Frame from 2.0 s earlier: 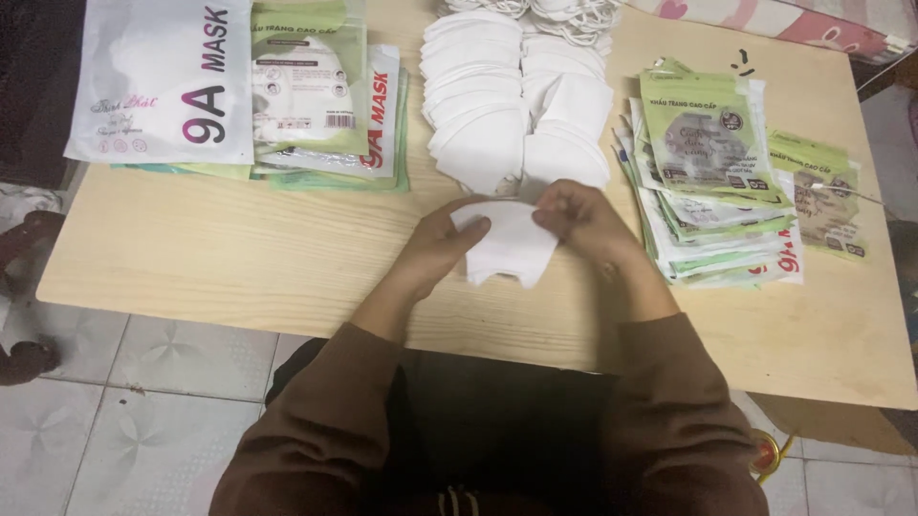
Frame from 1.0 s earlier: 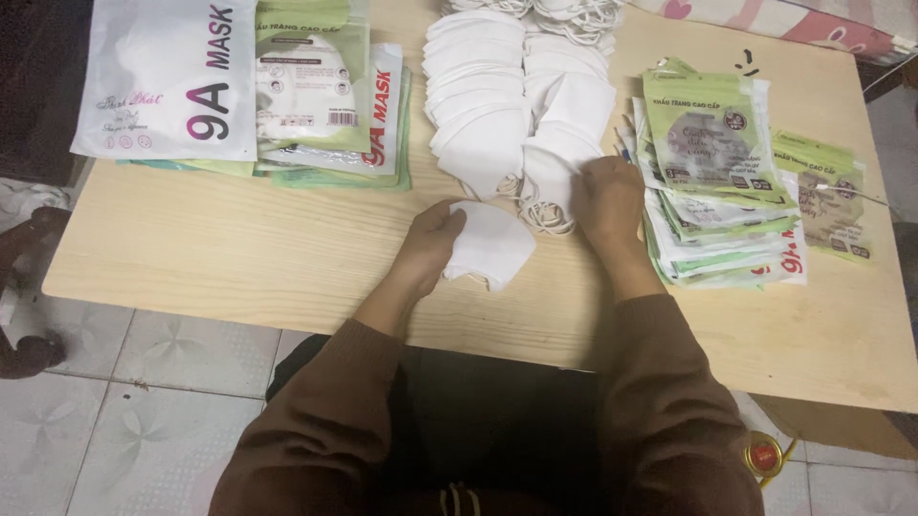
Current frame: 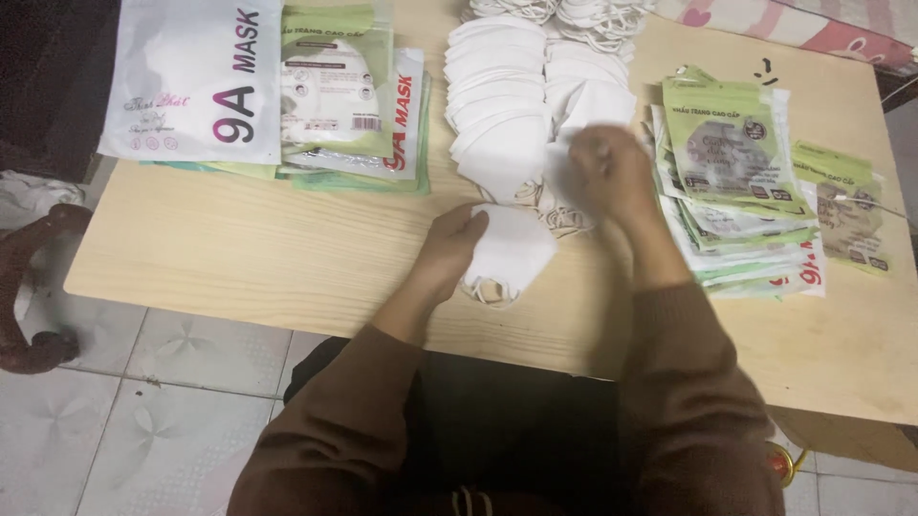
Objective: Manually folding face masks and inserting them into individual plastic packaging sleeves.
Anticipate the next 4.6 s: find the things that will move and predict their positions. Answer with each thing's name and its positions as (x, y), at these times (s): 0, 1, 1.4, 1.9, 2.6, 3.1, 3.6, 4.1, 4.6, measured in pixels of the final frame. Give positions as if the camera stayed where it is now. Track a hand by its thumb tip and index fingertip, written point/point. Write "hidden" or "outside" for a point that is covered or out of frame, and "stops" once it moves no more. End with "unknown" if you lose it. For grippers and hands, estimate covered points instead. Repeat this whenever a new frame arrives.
stack of white face masks: (509, 249) (521, 310) (506, 323) (520, 294) (493, 259) (507, 267) (512, 307) (497, 257) (493, 249)
white face mask: hidden hidden (582, 214) (572, 215) (567, 256) (519, 265) hidden hidden hidden
white face mask: hidden hidden hidden (493, 195) (493, 195) (493, 195) (486, 203) (561, 175) (501, 238)
left hand: (489, 208)/(488, 202) (515, 270)/(528, 272) (510, 275)/(526, 275) (513, 249)/(513, 245) (484, 223)/(487, 221) (487, 222)/(490, 219) (503, 263)/(511, 263) (474, 218)/(467, 215) (455, 207)/(458, 203)
right hand: (579, 152)/(580, 138) (486, 129)/(506, 93) (449, 180)/(472, 148) (582, 219)/(593, 187) (566, 225)/(568, 213) (518, 235)/(522, 235) (507, 205)/(511, 173) (597, 157)/(605, 153) (521, 218)/(524, 217)

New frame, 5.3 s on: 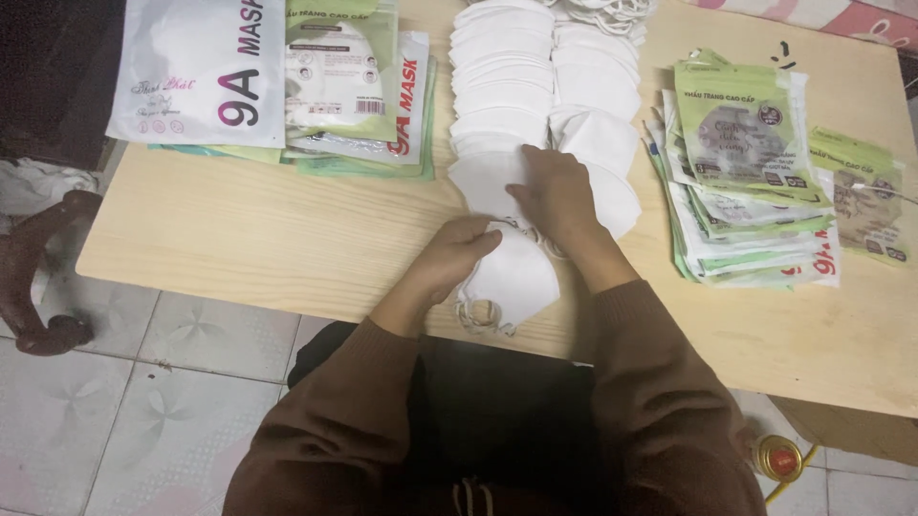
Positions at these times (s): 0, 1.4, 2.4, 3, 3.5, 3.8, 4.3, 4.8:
stack of white face masks: (511, 278) (495, 232) (491, 235) (507, 236) (506, 239) (503, 239) (510, 241) (512, 243)
white face mask: (488, 182) (507, 209) hidden hidden hidden hidden hidden hidden
white face mask: hidden (606, 189) (548, 195) (513, 232) hidden hidden hidden hidden
white face mask: hidden hidden hidden hidden (579, 195) (580, 195) (537, 237) hidden
left hand: (506, 223)/(511, 225) (451, 191)/(464, 188) (471, 201)/(467, 191) (477, 203)/(475, 192) (480, 205)/(477, 195) (474, 206)/(473, 198) (484, 205)/(485, 196) (490, 210)/(489, 201)
right hand: (515, 189)/(522, 152) (538, 193)/(541, 187) (577, 181)/(583, 174) (552, 202)/(550, 199) (596, 199)/(611, 170) (606, 185)/(610, 174) (535, 216)/(540, 207) (569, 190)/(573, 179)

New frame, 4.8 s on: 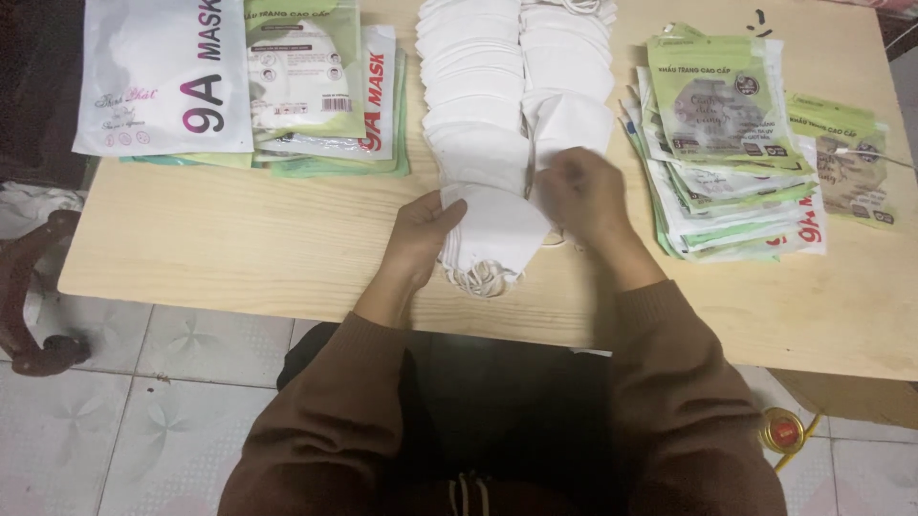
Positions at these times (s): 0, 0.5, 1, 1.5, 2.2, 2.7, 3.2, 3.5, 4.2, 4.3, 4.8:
stack of white face masks: (492, 232) (490, 231) (490, 233) (495, 233) (491, 233) (480, 231) (490, 235) (490, 235) (490, 243) (490, 247) (498, 254)
white face mask: hidden (566, 184) (516, 230) hidden hidden hidden hidden hidden hidden hidden hidden
white face mask: hidden hidden hidden hidden (564, 187) (562, 202) (507, 230) (504, 232) hidden hidden hidden
right hand: (545, 175)/(548, 163) (597, 151)/(606, 139) (513, 210)/(510, 195) (528, 191)/(529, 182) (589, 168)/(596, 158) (590, 174)/(598, 144) (517, 206)/(514, 190) (515, 206)/(516, 192) (497, 209)/(495, 177) (495, 215)/(487, 194) (504, 218)/(500, 208)

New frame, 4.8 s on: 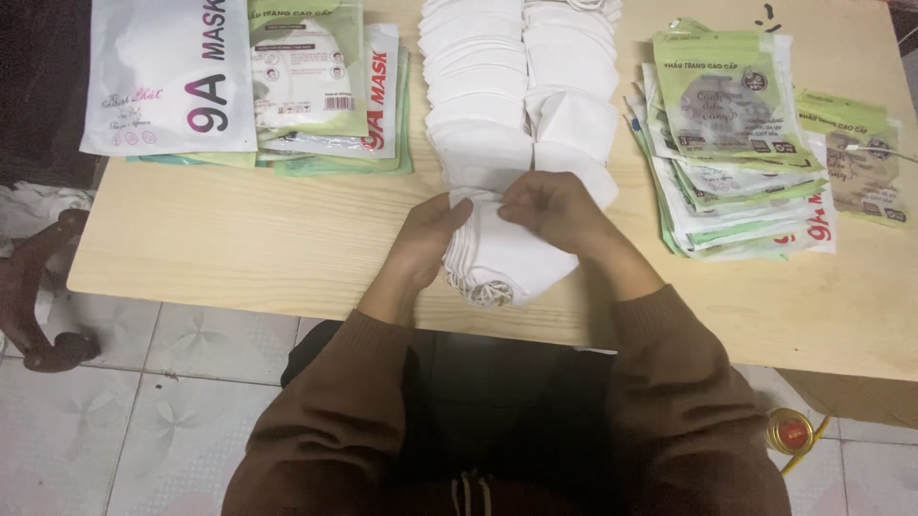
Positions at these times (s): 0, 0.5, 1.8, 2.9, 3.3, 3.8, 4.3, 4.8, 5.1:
stack of white face masks: (501, 251) (503, 241) (485, 239) (476, 243) (465, 246) (463, 271) (466, 267) stops
white face mask: hidden (574, 128) (574, 128) (562, 146) (540, 242) (525, 259) hidden hidden hidden
left hand: (472, 201)/(475, 199) (474, 205)/(468, 190) (484, 199)/(482, 200) (464, 203)/(467, 207) (467, 201)/(473, 212) (487, 206)/(497, 208) (483, 212)/(488, 207) (480, 215)/(479, 220) (481, 214)/(482, 214)
right hand: (507, 215)/(502, 205) (525, 180)/(523, 168) (508, 199)/(512, 195) (587, 117)/(600, 107) (550, 214)/(543, 198) (497, 224)/(496, 185) (492, 190)/(491, 172) (502, 178)/(517, 127) (501, 179)/(517, 123)

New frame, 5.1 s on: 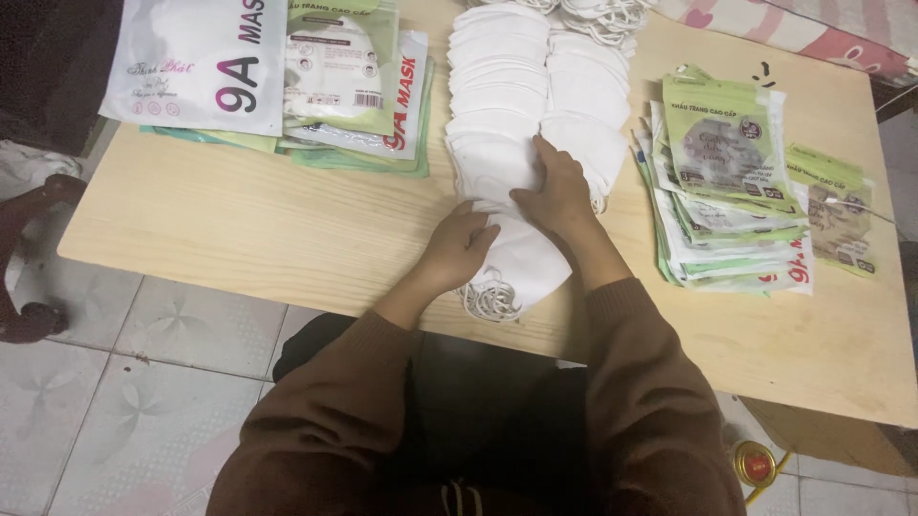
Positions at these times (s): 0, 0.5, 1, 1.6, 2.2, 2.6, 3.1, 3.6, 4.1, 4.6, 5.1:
stack of white face masks: (518, 264) (516, 265) (511, 253) (507, 216) (486, 235) stops
small stack of white face masks: hidden (492, 164) (573, 151) (560, 156) (511, 200) (465, 170) (442, 156) (447, 173) (481, 212) (493, 218) (484, 212)
white face mask: hidden hidden hidden hidden hidden hidden (506, 205) (575, 151) (516, 214) (507, 218) (512, 209)
left hand: (497, 223)/(495, 223) (498, 228)/(495, 235) (493, 210)/(481, 206) (467, 180)/(469, 184) (472, 180)/(481, 181) (413, 150)/(420, 140) (403, 148)/(407, 132) (406, 158)/(405, 144) (456, 178)/(466, 171) (465, 184)/(466, 177) (459, 178)/(469, 173)
right hand: (518, 192)/(538, 141) (517, 184)/(533, 151) (608, 152)/(618, 145) (601, 145)/(606, 140) (552, 186)/(559, 180) (547, 176)/(546, 172) (512, 210)/(520, 183) (612, 148)/(625, 143) (535, 194)/(540, 178) (526, 195)/(529, 186) (536, 186)/(535, 179)

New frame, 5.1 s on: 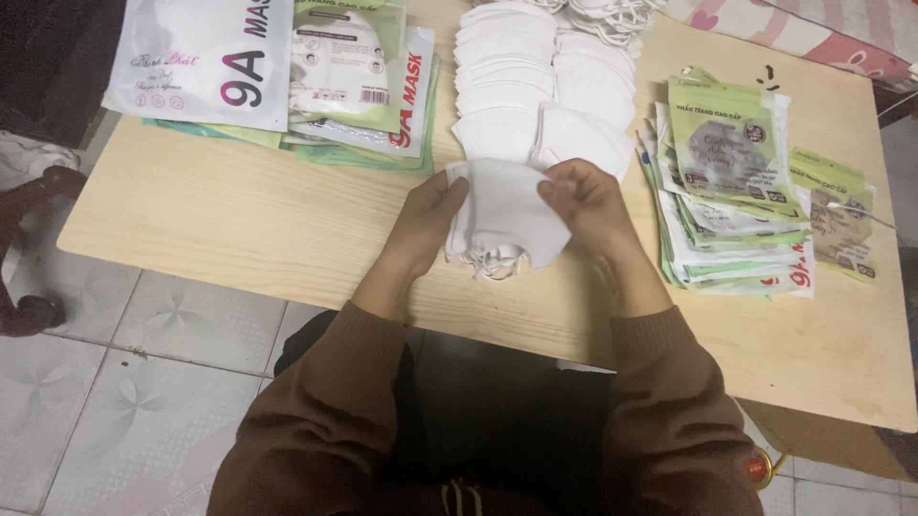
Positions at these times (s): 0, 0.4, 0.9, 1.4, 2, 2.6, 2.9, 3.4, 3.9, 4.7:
stack of white face masks: (502, 237) (502, 237) (496, 213) (522, 186) (564, 164) (568, 156) stops
small stack of white face masks: (488, 212) (489, 198) (427, 149) (435, 154) (495, 219) (497, 227) stops
white face mask: hidden hidden hidden hidden (570, 167) (523, 226) (514, 228) hidden hidden hidden
white face mask: hidden hidden hidden hidden hidden hidden (578, 154) (569, 165) (583, 161) (516, 226)
left hand: (464, 178)/(473, 172) (454, 173)/(457, 166) (388, 141)/(390, 127) (392, 146)/(394, 133) (467, 189)/(464, 180) (480, 194)/(476, 185) (484, 199)/(482, 189) (479, 194)/(478, 186) (473, 195)/(470, 187) (482, 194)/(481, 189)
right hand: (540, 186)/(540, 179) (552, 169)/(541, 174) (498, 222)/(516, 168) (532, 191)/(547, 172) (581, 170)/(590, 146) (529, 200)/(533, 192) (517, 208)/(519, 200) (573, 185)/(598, 144) (588, 170)/(616, 149) (530, 207)/(539, 187)

